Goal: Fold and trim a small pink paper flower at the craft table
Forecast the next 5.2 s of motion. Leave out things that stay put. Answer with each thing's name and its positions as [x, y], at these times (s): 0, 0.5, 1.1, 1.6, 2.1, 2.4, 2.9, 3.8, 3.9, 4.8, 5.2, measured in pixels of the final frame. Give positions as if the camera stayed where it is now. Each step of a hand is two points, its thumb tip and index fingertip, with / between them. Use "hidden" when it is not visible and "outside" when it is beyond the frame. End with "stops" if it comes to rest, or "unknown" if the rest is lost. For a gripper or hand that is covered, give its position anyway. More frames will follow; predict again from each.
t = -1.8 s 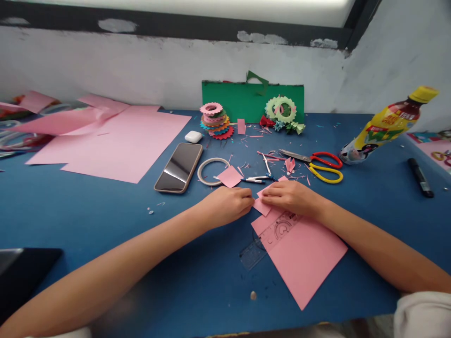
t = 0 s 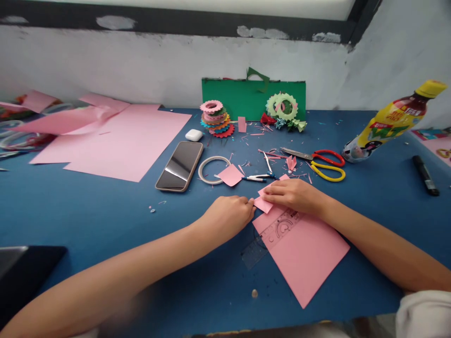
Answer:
left hand: [254, 210]/[250, 207] [252, 215]/[256, 200] [247, 213]/[253, 201] [257, 205]/[247, 210] [258, 211]/[266, 207] [261, 226]/[267, 223] [267, 230]/[271, 218] [263, 224]/[271, 216] [265, 226]/[272, 217] [262, 222]/[272, 215] [262, 226]/[271, 218]
right hand: [273, 200]/[263, 199] [273, 199]/[264, 200] [269, 201]/[266, 198] [271, 215]/[261, 194] [274, 199]/[268, 201] [273, 200]/[272, 200] [272, 200]/[276, 199] [271, 197]/[278, 199] stops

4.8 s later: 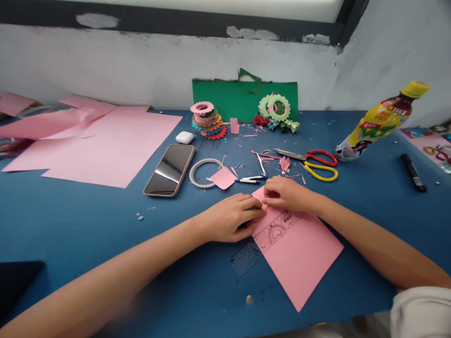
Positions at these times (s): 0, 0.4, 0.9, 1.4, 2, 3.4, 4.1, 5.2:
left hand: [255, 225]/[266, 217] [256, 229]/[265, 221] [254, 227]/[266, 216] [258, 231]/[266, 220] [260, 234]/[268, 218] [255, 222]/[267, 217] [250, 229]/[259, 225] [254, 223]/[262, 215]
right hand: [265, 199]/[271, 201] [264, 198]/[270, 201] [265, 198]/[271, 201] [265, 199]/[271, 201] [268, 204]/[262, 195] [270, 209]/[268, 201] [273, 201]/[274, 198] [266, 205]/[271, 199]

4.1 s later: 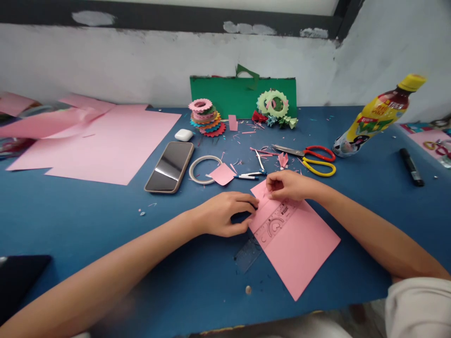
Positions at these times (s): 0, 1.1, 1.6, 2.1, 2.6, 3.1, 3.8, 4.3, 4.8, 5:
left hand: [248, 223]/[258, 220] [252, 218]/[261, 210] [252, 214]/[263, 203] [257, 217]/[261, 207] [261, 223]/[263, 211] [256, 197]/[254, 192] [251, 198]/[255, 199] [249, 201]/[255, 200] [248, 204]/[250, 203] [246, 207]/[245, 206]
right hand: [271, 196]/[272, 193] [265, 201]/[270, 195] [264, 201]/[265, 192] [260, 200]/[270, 199] [265, 190]/[258, 191] [260, 191]/[252, 189] [264, 195]/[257, 194] [266, 200]/[259, 199] stops

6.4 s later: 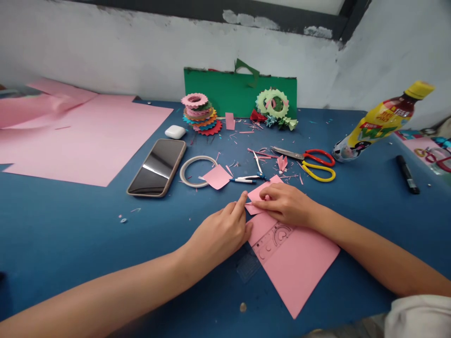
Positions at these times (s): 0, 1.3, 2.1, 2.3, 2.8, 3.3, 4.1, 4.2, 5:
left hand: [250, 223]/[246, 210] [251, 224]/[248, 207] [251, 222]/[249, 207] [250, 222]/[248, 209] [252, 213]/[247, 209] [255, 225]/[255, 217] [251, 225]/[259, 221] [251, 225]/[259, 220] [252, 228]/[263, 214]
right hand: [264, 208]/[253, 205] [263, 209]/[255, 207] [265, 209]/[258, 206] [270, 204]/[265, 203] [260, 215]/[255, 204] [270, 207]/[268, 211] [261, 198]/[265, 198] stops

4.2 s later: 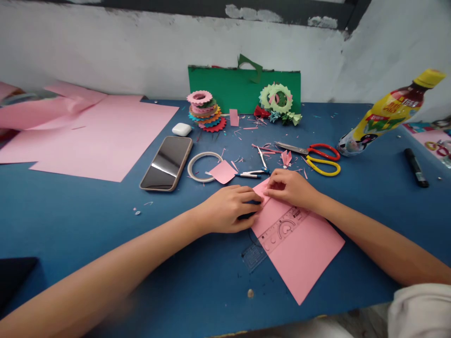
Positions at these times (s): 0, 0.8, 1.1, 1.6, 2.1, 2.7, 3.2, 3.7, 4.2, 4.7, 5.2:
left hand: [257, 217]/[264, 213] [258, 220]/[268, 207] [258, 220]/[267, 209] [253, 221]/[265, 209] [258, 226]/[266, 207] [262, 230]/[265, 211] [248, 228]/[265, 217] [253, 222]/[269, 208] [241, 224]/[261, 218] [250, 220]/[265, 209] [253, 221]/[265, 203]
right hand: [266, 191]/[269, 191] [267, 191]/[270, 192] [268, 190]/[271, 191] [267, 190]/[271, 191] [268, 190]/[272, 191] [271, 195]/[273, 190] [276, 189]/[274, 189] [274, 194]/[270, 188] [278, 188]/[273, 186] [269, 191]/[271, 187] [271, 195]/[269, 191]

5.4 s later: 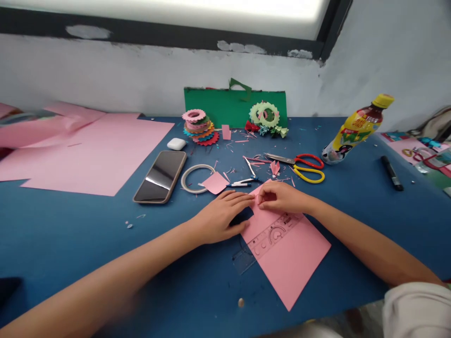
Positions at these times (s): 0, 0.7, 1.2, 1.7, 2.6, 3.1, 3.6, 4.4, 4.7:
small folded pink paper piece: [257, 201] [251, 215] [252, 220] [253, 219] [253, 209] stops
left hand: [247, 223]/[257, 204] [249, 223]/[254, 209] [245, 218]/[246, 220] [247, 216]/[248, 216] [245, 213]/[248, 211] [245, 211]/[249, 209] [246, 212]/[249, 210] [246, 212]/[250, 210] [244, 207]/[247, 203]
right hand: [261, 206]/[259, 206] [257, 210]/[255, 211] [261, 218]/[258, 214] [260, 222]/[260, 220] [263, 208]/[262, 211] [260, 204]/[254, 209] [253, 209]/[251, 211] [253, 206]/[247, 207] [251, 205]/[246, 205]

